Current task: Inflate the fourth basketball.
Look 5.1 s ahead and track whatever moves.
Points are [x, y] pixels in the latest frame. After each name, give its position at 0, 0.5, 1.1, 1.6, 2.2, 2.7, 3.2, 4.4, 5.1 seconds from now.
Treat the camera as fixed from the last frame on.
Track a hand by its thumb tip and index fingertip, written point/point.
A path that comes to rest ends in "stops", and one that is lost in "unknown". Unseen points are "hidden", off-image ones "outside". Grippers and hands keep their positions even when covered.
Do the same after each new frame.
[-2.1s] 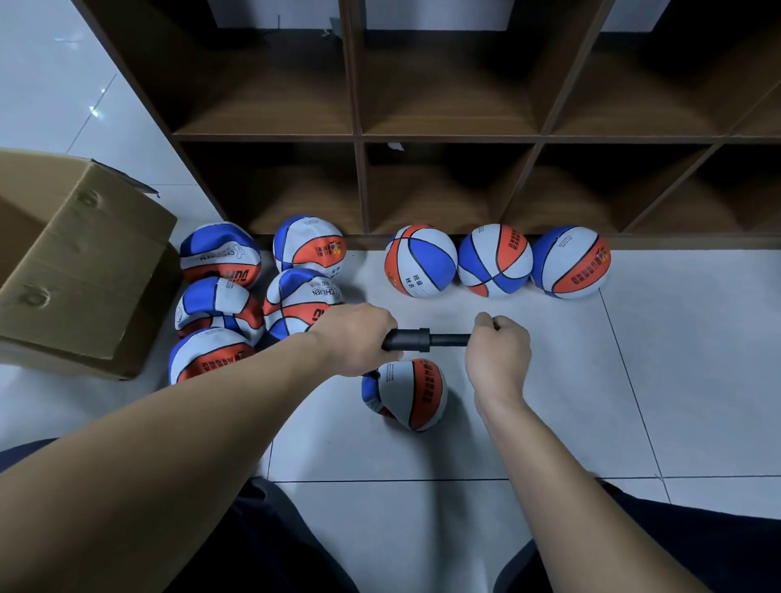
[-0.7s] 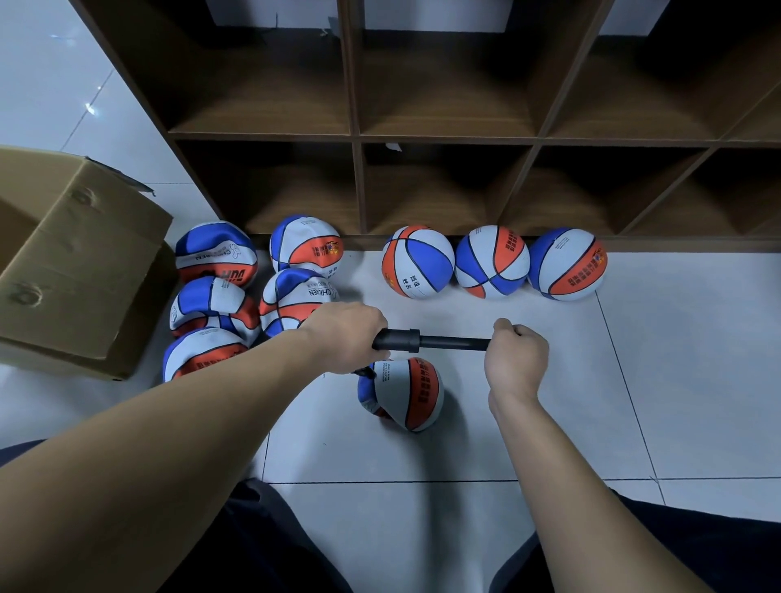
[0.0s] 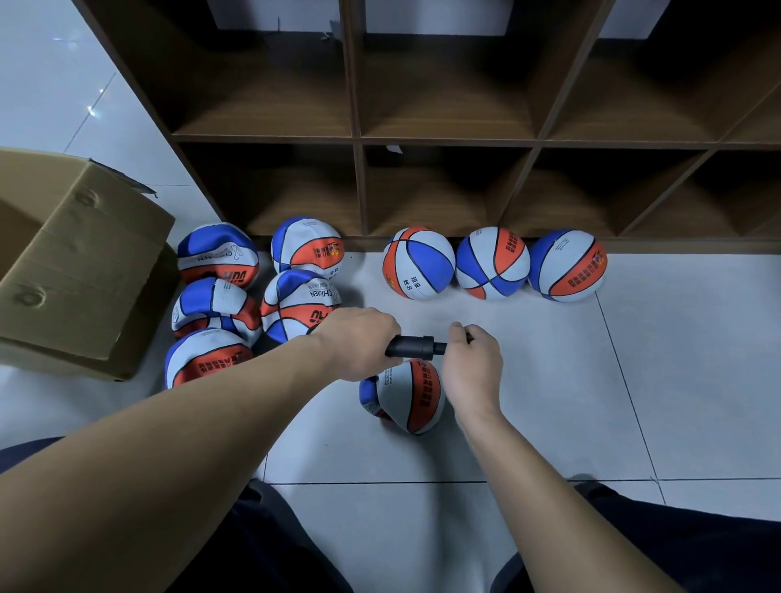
left hand: [402, 351]/[384, 349] [405, 353]/[390, 351] [384, 350]/[368, 346] [403, 352]/[384, 350] [397, 353]/[379, 350] [386, 344]/[372, 343] [398, 349]/[378, 347] [390, 342]/[378, 339] [402, 344]/[391, 344]
right hand: [460, 326]/[457, 352] [452, 323]/[447, 349] [488, 332]/[497, 350] [465, 323]/[459, 351] [454, 326]/[456, 349] [491, 334]/[500, 352] [466, 323]/[462, 353] [506, 333]/[519, 350] [468, 318]/[464, 346]

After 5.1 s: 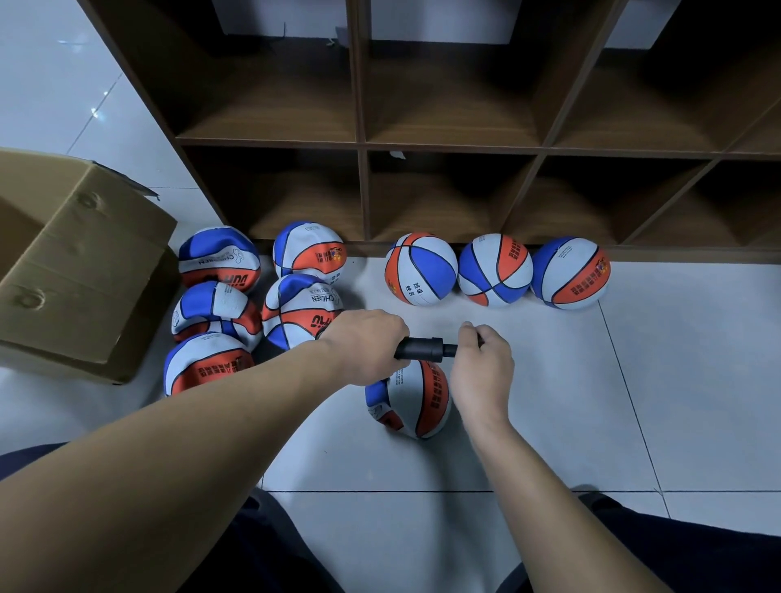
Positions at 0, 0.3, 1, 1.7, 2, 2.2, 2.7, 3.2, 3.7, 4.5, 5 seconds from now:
left hand: [405, 351]/[394, 351] [410, 357]/[397, 355] [389, 354]/[379, 352] [400, 356]/[387, 354] [407, 361]/[393, 358] [408, 358]/[393, 356] [381, 354]/[370, 351] [389, 353]/[372, 352] [403, 360]/[390, 358] [381, 349]/[368, 348] [391, 350]/[378, 349]
right hand: [472, 325]/[469, 354] [462, 327]/[457, 358] [515, 342]/[524, 366] [475, 333]/[470, 363] [460, 331]/[455, 363] [460, 329]/[457, 361] [513, 333]/[517, 363] [485, 334]/[481, 364] [460, 332]/[454, 362] [508, 337]/[511, 363] [481, 333]/[476, 363]

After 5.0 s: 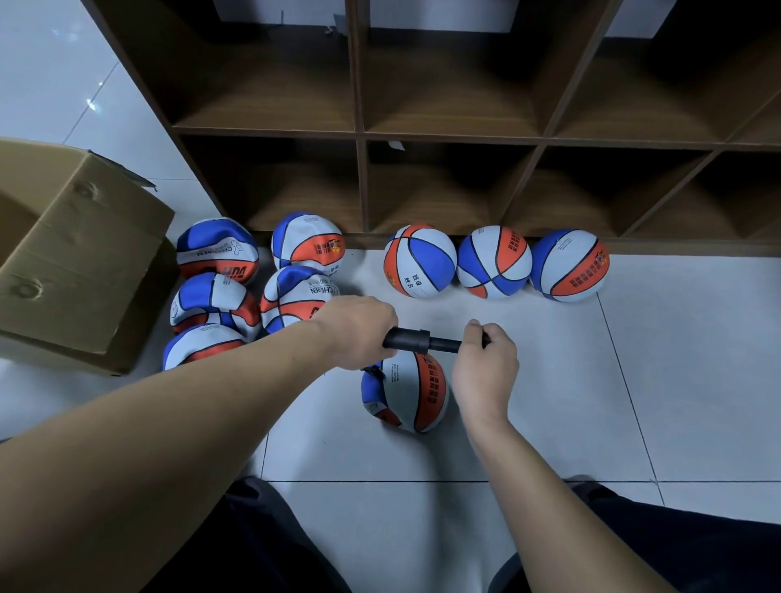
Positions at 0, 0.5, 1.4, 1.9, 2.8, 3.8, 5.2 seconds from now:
left hand: [390, 341]/[376, 340] [398, 347]/[383, 346] [383, 340]/[367, 339] [397, 348]/[379, 346] [382, 347]/[368, 343] [401, 352]/[385, 352] [403, 346]/[387, 347]
right hand: [479, 323]/[474, 353] [454, 325]/[449, 353] [498, 330]/[498, 351] [462, 324]/[456, 351] [504, 335]/[514, 354] [456, 328]/[450, 354] [458, 320]/[450, 346]

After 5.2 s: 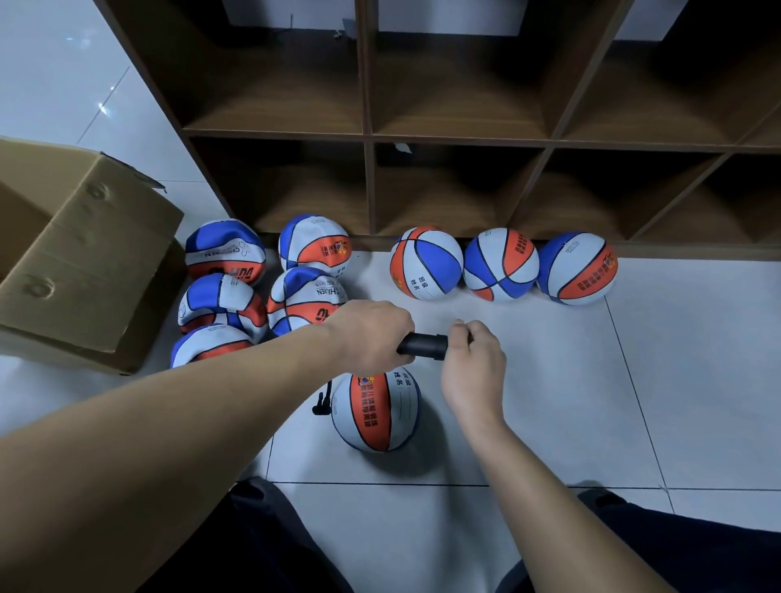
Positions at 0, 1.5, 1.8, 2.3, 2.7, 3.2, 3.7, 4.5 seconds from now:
black hand air pump: [421, 345] [425, 342] [429, 343] [419, 332] [417, 327] [424, 342] [421, 332] [418, 337]
left hand: [410, 348]/[393, 348] [409, 344]/[393, 344] [416, 344]/[399, 345] [396, 344]/[379, 340] [395, 334]/[379, 333] [411, 348]/[393, 348] [405, 343]/[386, 341] [398, 343]/[381, 341]
right hand: [465, 322]/[457, 348] [475, 321]/[469, 349] [473, 319]/[466, 347] [499, 320]/[505, 342] [515, 316]/[512, 338] [463, 314]/[457, 341] [480, 310]/[481, 336] [479, 318]/[477, 346]

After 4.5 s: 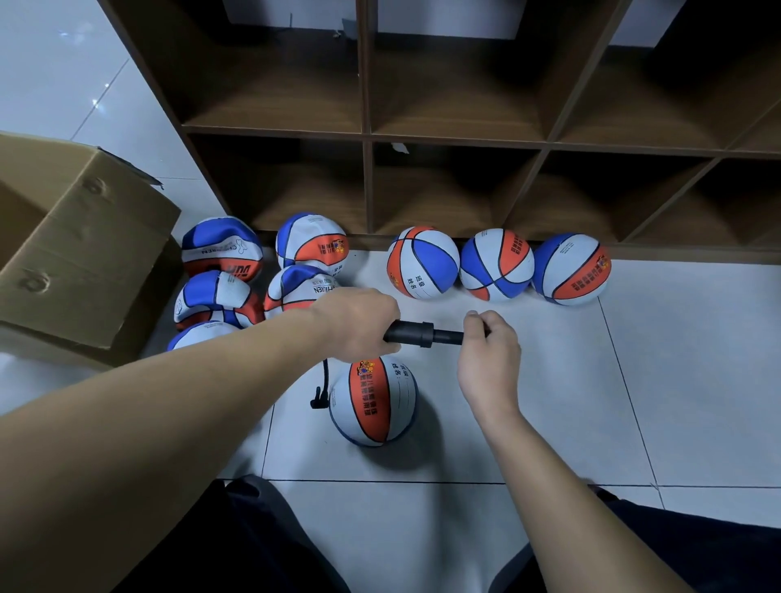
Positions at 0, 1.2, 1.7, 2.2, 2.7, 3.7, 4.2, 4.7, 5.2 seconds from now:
left hand: [396, 340]/[379, 337] [380, 340]/[360, 332] [394, 339]/[376, 337] [413, 347]/[396, 345] [390, 351]/[370, 343] [409, 341]/[392, 343] [410, 347]/[396, 344] [381, 347]/[362, 339] [386, 341]/[371, 339]
right hand: [476, 315]/[474, 343] [510, 318]/[515, 339] [492, 327]/[489, 348] [469, 320]/[461, 345] [494, 320]/[496, 345] [473, 318]/[470, 344] [465, 317]/[459, 343] [507, 329]/[519, 348] [493, 330]/[491, 351]

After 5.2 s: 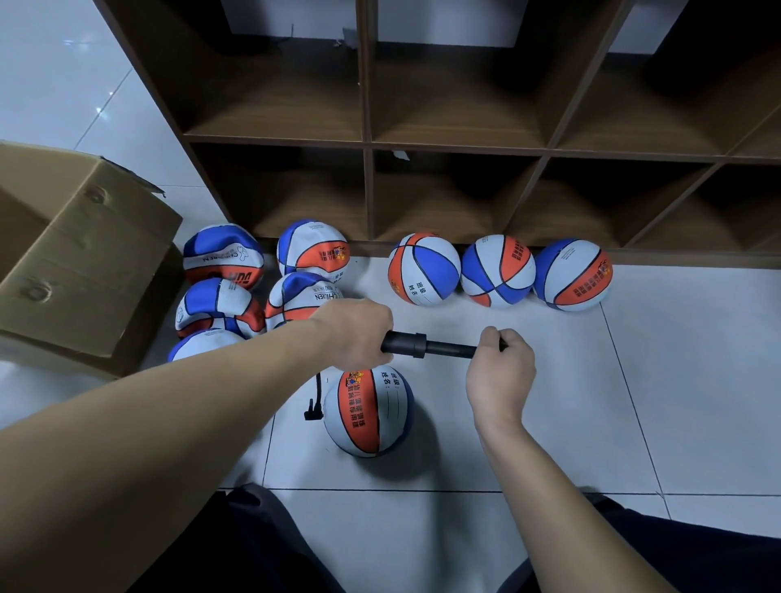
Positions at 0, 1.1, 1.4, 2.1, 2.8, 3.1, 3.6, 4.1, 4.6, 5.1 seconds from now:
left hand: [387, 349]/[372, 347] [401, 357]/[380, 352] [383, 352]/[363, 346] [393, 349]/[379, 350] [414, 358]/[398, 354] [407, 359]/[387, 353] [387, 347]/[371, 344] [399, 348]/[385, 348] [414, 358]/[396, 354] [413, 357]/[389, 350]
right hand: [494, 338]/[493, 359] [465, 323]/[464, 350] [512, 333]/[525, 352] [485, 338]/[485, 358] [466, 329]/[457, 353] [475, 331]/[480, 356] [512, 337]/[520, 354] [483, 328]/[482, 353] [465, 328]/[458, 353] [469, 323]/[477, 346]

